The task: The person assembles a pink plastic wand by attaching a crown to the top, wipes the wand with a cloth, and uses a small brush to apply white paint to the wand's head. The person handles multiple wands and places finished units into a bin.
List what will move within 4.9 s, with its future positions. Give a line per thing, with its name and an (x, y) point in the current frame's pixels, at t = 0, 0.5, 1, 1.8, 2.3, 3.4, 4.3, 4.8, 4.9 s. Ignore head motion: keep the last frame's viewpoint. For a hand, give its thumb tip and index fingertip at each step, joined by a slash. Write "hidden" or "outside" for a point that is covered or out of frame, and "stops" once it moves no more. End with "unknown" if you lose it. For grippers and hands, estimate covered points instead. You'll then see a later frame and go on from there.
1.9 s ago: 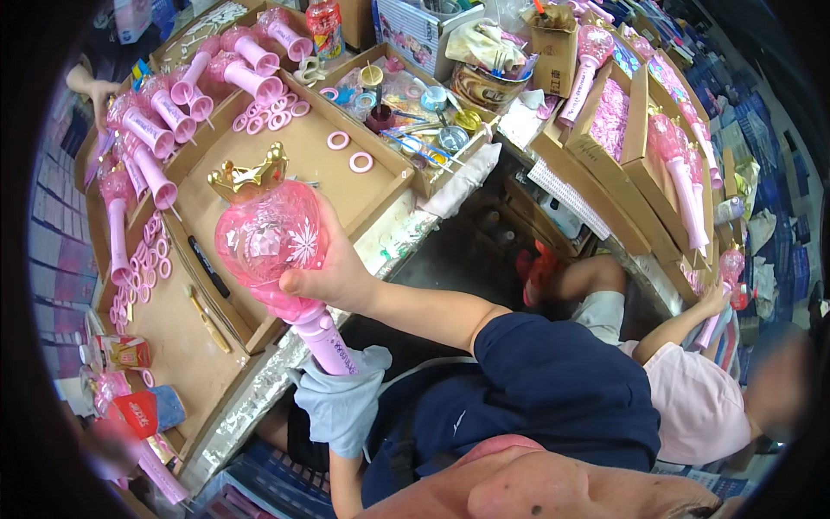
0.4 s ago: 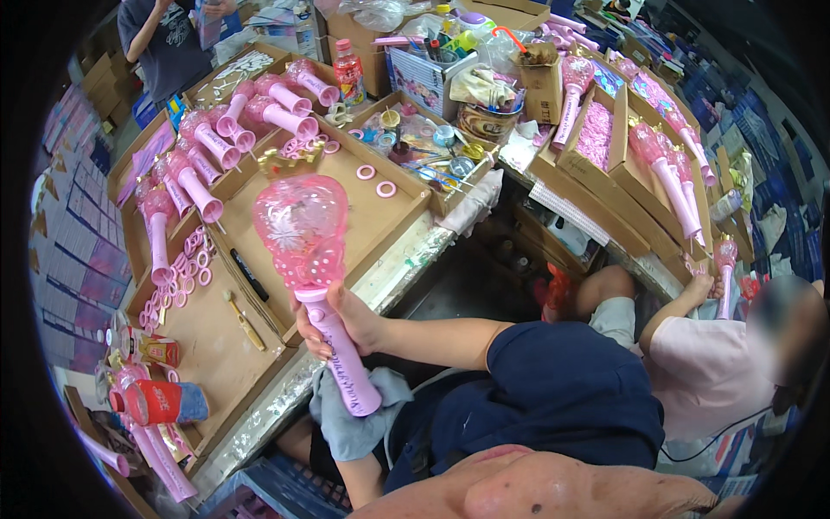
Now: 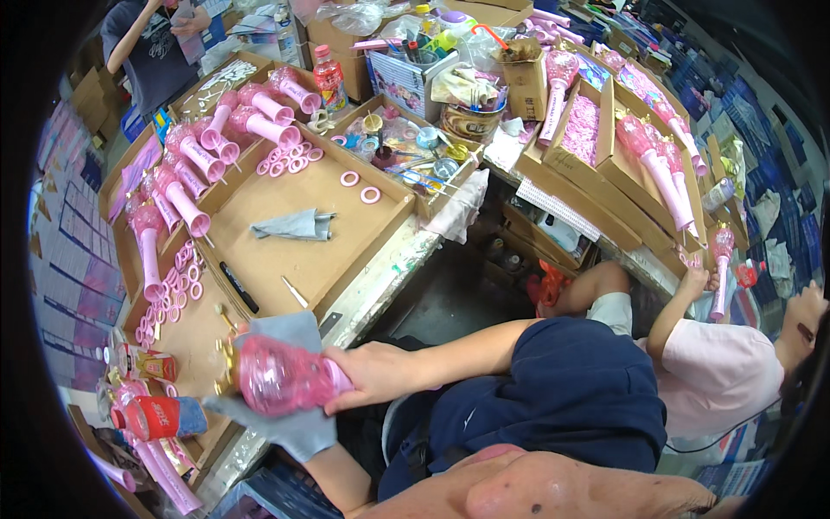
pink wand with gold crown: (315, 378) (311, 352) (310, 395) (340, 384) (349, 352) (344, 345) (337, 354) (356, 366) (359, 369)
large light blue-grey cloth: (279, 396) (281, 418) (276, 403) (295, 388) (285, 385) (285, 381) (257, 401) (268, 403) (270, 396)
left hand: (218, 400)/(236, 338) (248, 381)/(261, 347) (227, 404)/(238, 367) (263, 376)/(268, 346) (261, 332)/(275, 309) (250, 330)/(286, 293) (216, 383)/(240, 318) (258, 348)/(271, 341) (247, 357)/(271, 347)
right hand: (330, 412)/(328, 360) (321, 384)/(329, 335) (328, 426)/(333, 375) (342, 358)/(348, 410) (351, 378)/(348, 337) (365, 309)/(353, 373) (361, 372)/(350, 328) (384, 375)/(364, 334) (384, 381)/(365, 340)

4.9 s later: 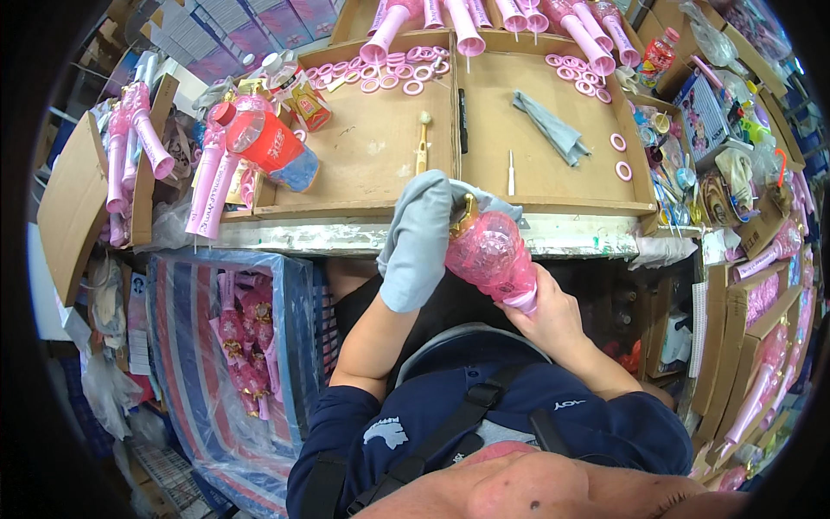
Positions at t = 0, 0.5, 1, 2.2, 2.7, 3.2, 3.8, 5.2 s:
pink wand with gold crown: (508, 282) (511, 289) (510, 278) (547, 195) (520, 194) (525, 197) (529, 202) (541, 14)
large light blue-grey cloth: (419, 227) (416, 234) (414, 243) (485, 282) (473, 288) (471, 282) (470, 282) (375, 230)
left hand: (439, 180)/(464, 193) (440, 181)/(504, 182) (423, 186)/(482, 176) (507, 258)/(523, 261) (486, 279)/(526, 263) (482, 271)/(510, 259) (486, 251)/(522, 250) (334, 188)/(372, 186)
right hand: (502, 306)/(527, 264) (557, 302)/(483, 303) (547, 262)/(496, 292) (541, 217)/(520, 194) (529, 252)/(504, 205) (515, 261)/(504, 200) (531, 250)/(510, 197) (543, 68)/(543, 80)

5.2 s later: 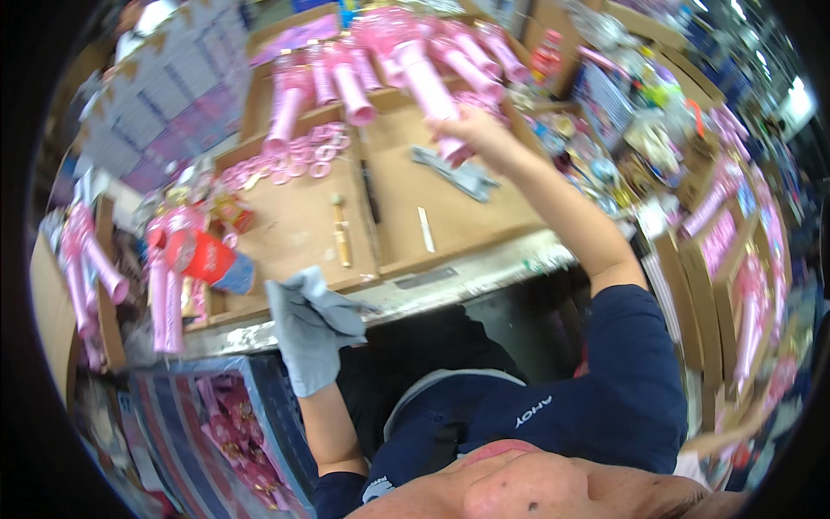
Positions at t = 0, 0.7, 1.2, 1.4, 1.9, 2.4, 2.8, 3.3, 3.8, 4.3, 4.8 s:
pink wand with gold crown: (415, 67) (401, 35) hidden hidden hidden hidden hidden hidden hidden hidden hidden
pink wand with gold crown: hidden hidden (267, 418) (267, 418) (275, 410) (254, 486) (221, 437) (262, 361) (257, 372) (310, 319) (325, 307)
large light blue-grey cloth: (315, 318) (272, 499) outside outside outside (262, 516) (246, 451) (285, 378) (290, 399) (340, 390) (349, 370)
left hand: (269, 289)/(301, 279) (241, 512)/(235, 491) outside/(237, 516) (257, 517)/outside (274, 508)/(277, 512) (254, 491)/(248, 494) (212, 442)/(207, 408) (265, 358)/(280, 337) (260, 369)/(269, 358) (376, 368)/(355, 356) (381, 347)/(377, 351)
right hand: (426, 121)/(432, 130) (412, 43)/(424, 26) (249, 356)/(239, 366) (267, 399)/(262, 397) (298, 392)/(270, 387) (236, 458)/(230, 486) (289, 431)/(258, 405) (353, 408)/(347, 400) (347, 408)/(334, 383) (346, 318)/(330, 276) (298, 279)/(309, 232)

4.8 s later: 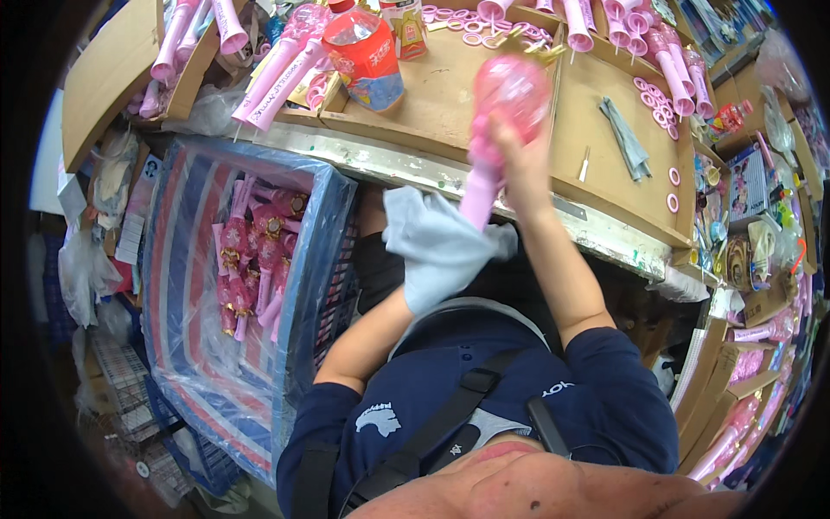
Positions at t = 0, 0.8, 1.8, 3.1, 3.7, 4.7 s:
pink wand with gold crown: (490, 162) (508, 146) (571, 135) (445, 262) (453, 259) (472, 228)
large light blue-grey cloth: (438, 240) (441, 258) (459, 254) (390, 245) (394, 237) (407, 232)
left hand: (485, 238)/(478, 239) (494, 254)/(480, 257) (427, 203)/(489, 234) (377, 203)/(414, 172) (384, 187)/(428, 161) (446, 219)/(461, 177)
right hand: (488, 119)/(508, 92) (560, 116)/(493, 111) (603, 128)/(553, 99) (476, 256)/(445, 278) (480, 238)/(446, 271) (462, 246)/(480, 216)

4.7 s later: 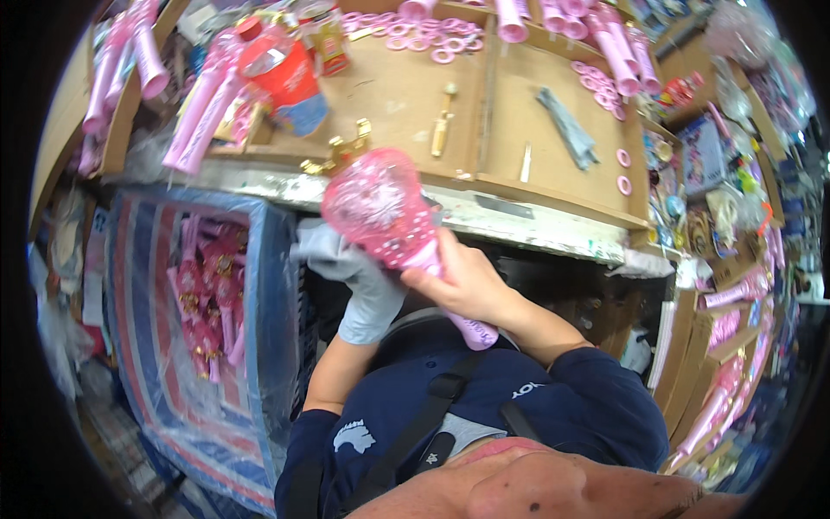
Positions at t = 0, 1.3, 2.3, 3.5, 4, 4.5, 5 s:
pink wand with gold crown: (412, 253) (453, 227) (421, 226) (422, 223) (400, 226) (402, 230) (402, 235)
large light blue-grey cloth: (348, 266) (421, 229) (373, 236) (379, 233) (380, 238) stops
small folded grey cloth: (567, 128) (566, 124) (397, 19) (559, 123) stops
small bottle with white cap: (326, 39) (326, 39) (326, 39) (326, 39) (350, 8) (580, 72) (578, 95)
left hand: (384, 249)/(395, 197) (419, 190)/(468, 198) (393, 202)/(442, 196) (388, 197)/(431, 182) (350, 200)/(418, 193) (353, 209)/(420, 201) (354, 211)/(418, 203)
right hand: (406, 271)/(422, 233) (587, 75)/(553, 73) outside (491, 66)/(507, 57) (335, 30)/outside (589, 93)/(584, 55) (586, 107)/(573, 75)

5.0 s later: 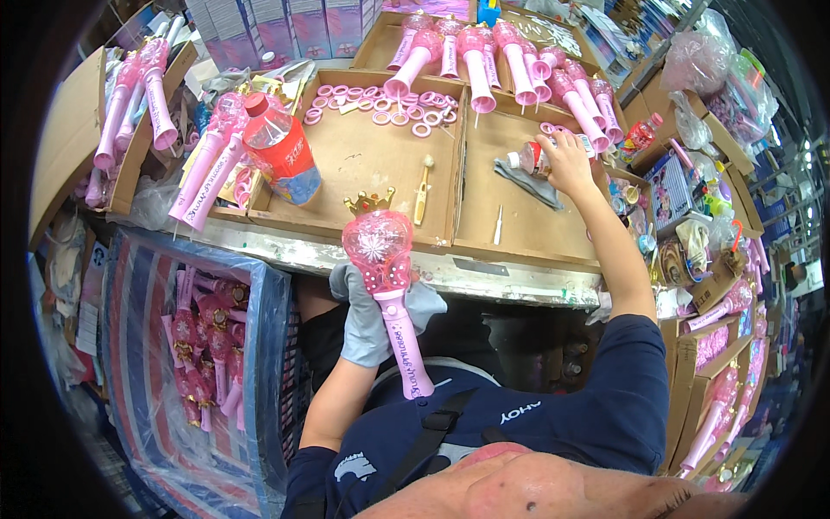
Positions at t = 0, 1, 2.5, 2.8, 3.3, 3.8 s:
pink wand with gold crown: (388, 295) (389, 294) (390, 290) (415, 287) (430, 285) (437, 286)
large light blue-grey cloth: (370, 302) (368, 303) (367, 298) (382, 290) (392, 291) (391, 292)
small folded grey cloth: (529, 184) (529, 184) (529, 184) (521, 180) (508, 210) (444, 243)
small bottle with white cap: (545, 156) (545, 145) (318, 111) stops
left hand: (346, 274)/(401, 266) (347, 273)/(409, 272) (351, 266)/(409, 265) (380, 258)/(426, 257) (403, 256)/(443, 255) (409, 260)/(439, 251)
right hand: (554, 165)/(540, 137) (550, 153)/(530, 132) (523, 159)/(528, 159) (514, 178)/(523, 175) (505, 206)/(507, 193) (452, 271)/(448, 247)

